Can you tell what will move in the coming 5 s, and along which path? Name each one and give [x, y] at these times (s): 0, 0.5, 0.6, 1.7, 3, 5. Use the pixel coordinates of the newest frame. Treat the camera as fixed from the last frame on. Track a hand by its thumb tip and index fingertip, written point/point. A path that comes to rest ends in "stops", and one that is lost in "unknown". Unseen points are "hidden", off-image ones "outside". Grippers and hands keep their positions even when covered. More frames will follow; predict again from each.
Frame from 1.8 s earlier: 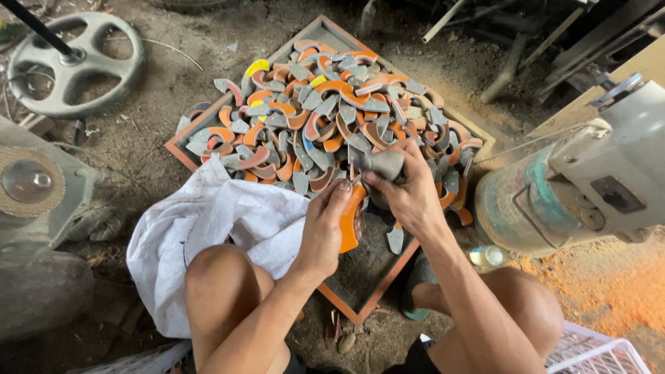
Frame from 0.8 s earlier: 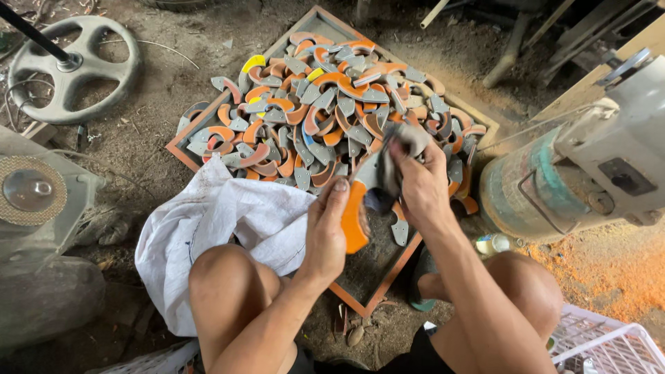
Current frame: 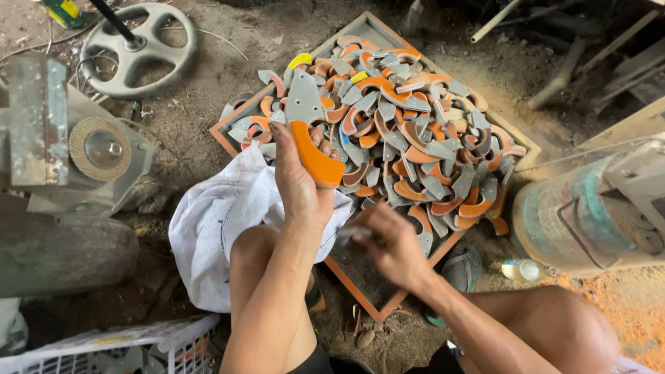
grey cloth rag: [355, 233] [399, 190] [372, 201] [412, 187] [429, 171] [402, 123]
curved orange handle with grey metal plate: [309, 133] [332, 144] [353, 145] [395, 205] [402, 215] [359, 217]
left hand: [273, 127]/[302, 126] [294, 133]/[344, 128] [329, 132]/[367, 133] [384, 170]/[414, 180] [396, 177]/[398, 209] [341, 203]/[343, 185]
right hand: [362, 234]/[349, 225] [421, 174]/[418, 156] [383, 189]/[388, 180] [405, 199]/[419, 154] [425, 167]/[423, 151] [391, 138]/[402, 129]

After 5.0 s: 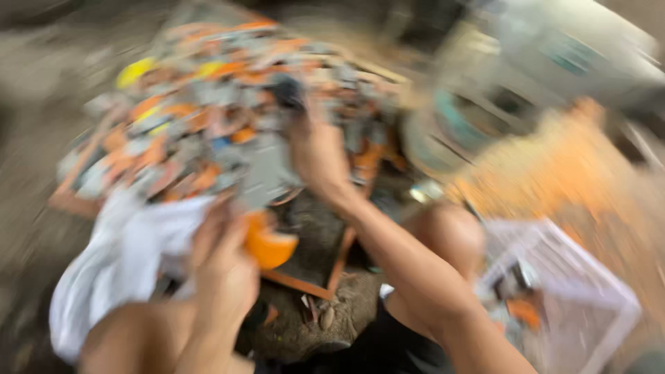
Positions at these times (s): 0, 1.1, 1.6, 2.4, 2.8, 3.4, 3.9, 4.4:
grey cloth rag: [288, 96] [460, 53] [476, 64] [371, 156] [259, 182] [285, 154] [310, 217] [305, 164]
curved orange handle with grey metal plate: [372, 181] [372, 181] [364, 193] [337, 159] [298, 183] [281, 202] [284, 221] [301, 220]
left hand: [239, 205]/[238, 185] [369, 175]/[372, 168] [355, 184]/[359, 178] [309, 152]/[335, 159] [242, 173]/[282, 159] [240, 176]/[277, 175] [243, 178]/[287, 190] [263, 189]/[313, 205]
right hand: [280, 115]/[292, 102] [500, 41]/[508, 19] [496, 67]/[501, 52] [365, 159]/[371, 139] [286, 190]/[269, 161] [294, 173]/[283, 140] [299, 220]/[261, 185] [313, 142]/[313, 142]

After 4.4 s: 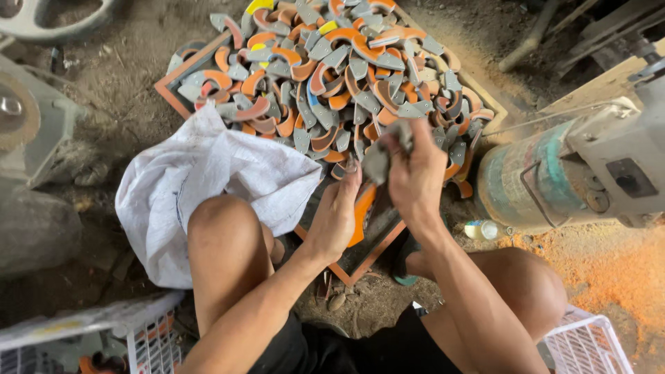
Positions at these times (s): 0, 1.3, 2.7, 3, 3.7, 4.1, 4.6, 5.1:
grey cloth rag: [384, 154] [400, 148] [354, 193] [365, 191] [370, 187] [367, 187] [368, 183] [367, 189]
curved orange handle with grey metal plate: [362, 206] [333, 167] [329, 154] [344, 164] [352, 168] [350, 165] [351, 166] [315, 141]
left hand: [347, 165]/[379, 194] [307, 161]/[328, 162] [309, 168]/[326, 154] [321, 174]/[341, 169] [330, 173]/[341, 186] [328, 170]/[341, 179] [332, 170]/[340, 185] [315, 147]/[308, 133]
right hand: [398, 135]/[398, 135] [400, 141]/[381, 127] [338, 200]/[343, 192] [356, 182]/[350, 177] [357, 184]/[352, 179] [358, 179]/[350, 175] [360, 183]/[352, 179] [356, 194]/[357, 176]

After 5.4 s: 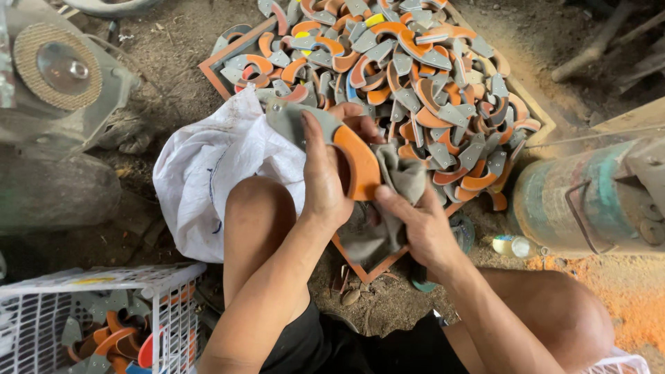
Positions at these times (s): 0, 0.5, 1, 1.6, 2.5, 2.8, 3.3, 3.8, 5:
grey cloth rag: [390, 192] [368, 190] [395, 160] [404, 160] [421, 145] [423, 143] [438, 154] [436, 160] [432, 152]
curved orange handle with grey metal plate: [335, 143] [340, 136] [373, 177] [381, 177] [390, 205] [393, 203] [399, 197] [399, 202] [400, 203]
left hand: [295, 110]/[357, 111] [302, 119]/[363, 131] [340, 132]/[391, 149] [359, 133]/[401, 137] [378, 154]/[406, 200] [381, 153]/[411, 196] [379, 157]/[419, 188] [380, 163]/[419, 199] [390, 171]/[402, 206]
right hand: [392, 185]/[392, 167] [355, 202]/[365, 182] [393, 151]/[399, 148] [379, 180]/[401, 130] [403, 140]/[407, 129] [402, 153]/[410, 136] [429, 156]/[426, 141] [424, 148]/[425, 152] [414, 162]/[407, 147]

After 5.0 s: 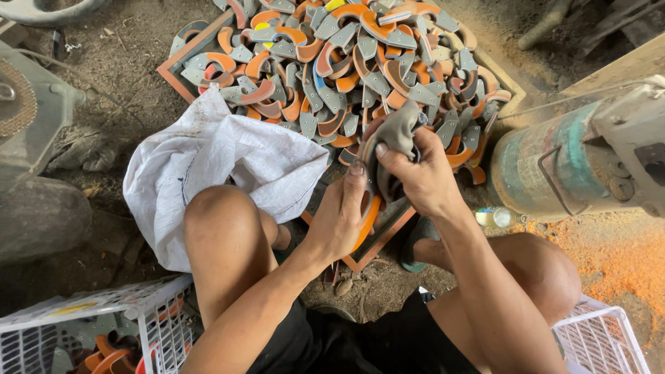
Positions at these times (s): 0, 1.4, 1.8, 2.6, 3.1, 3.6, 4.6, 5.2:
grey cloth rag: [395, 140] [393, 143] [401, 131] [336, 184] [303, 216] [371, 131] [513, 113] [579, 99]
curved orange handle with grey metal plate: [369, 195] [363, 191] [371, 193] [306, 149] [310, 141] [354, 189] hidden hidden
left hand: [353, 165]/[374, 198] [337, 157]/[379, 177] [346, 160]/[385, 184] [262, 127]/[300, 116] [287, 121]/[311, 122] [335, 151]/[342, 134] [470, 113]/[467, 107] [360, 147]/[354, 146]
right hand: [378, 153]/[370, 138] [380, 153]/[382, 139] [392, 130]/[387, 135] [360, 203]/[339, 150] [333, 221]/[322, 178] [362, 145]/[392, 115] [511, 94]/[506, 89] [586, 75]/[591, 74]

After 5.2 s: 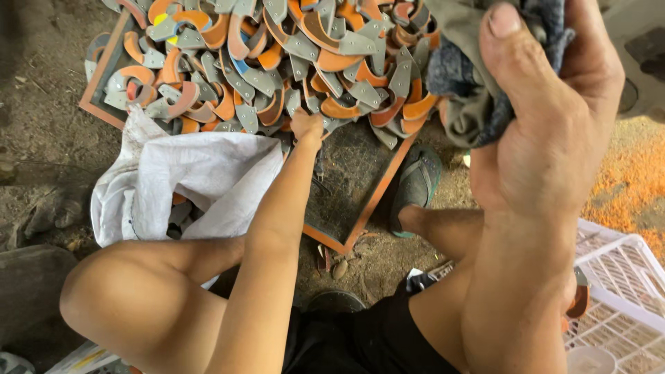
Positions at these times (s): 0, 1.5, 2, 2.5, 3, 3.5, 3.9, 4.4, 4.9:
grey cloth rag: [488, 73] [159, 247] [227, 179] [234, 212] [231, 277] [257, 186] [236, 238] [250, 168] [195, 234]
curved orange handle with grey metal plate: [320, 126] [167, 229] [189, 278] [211, 317] [196, 337] [224, 330] [225, 302] [224, 285] [190, 315]
left hand: [319, 119]/[312, 120] [89, 213]/[163, 202] [83, 251]/[174, 215] [138, 265]/[228, 270] [139, 281]/[217, 292] [145, 296]/[237, 249] [163, 259]/[246, 268] [185, 261]/[233, 246] [116, 286]/[205, 269]
right hand: [492, 26]/[500, 21] [152, 252]/[173, 210] [227, 201]/[235, 167] [247, 270]/[244, 216] [221, 320]/[207, 284] [227, 232]/[251, 221] [219, 290]/[216, 218] [237, 179]/[232, 169] [202, 250]/[176, 207]

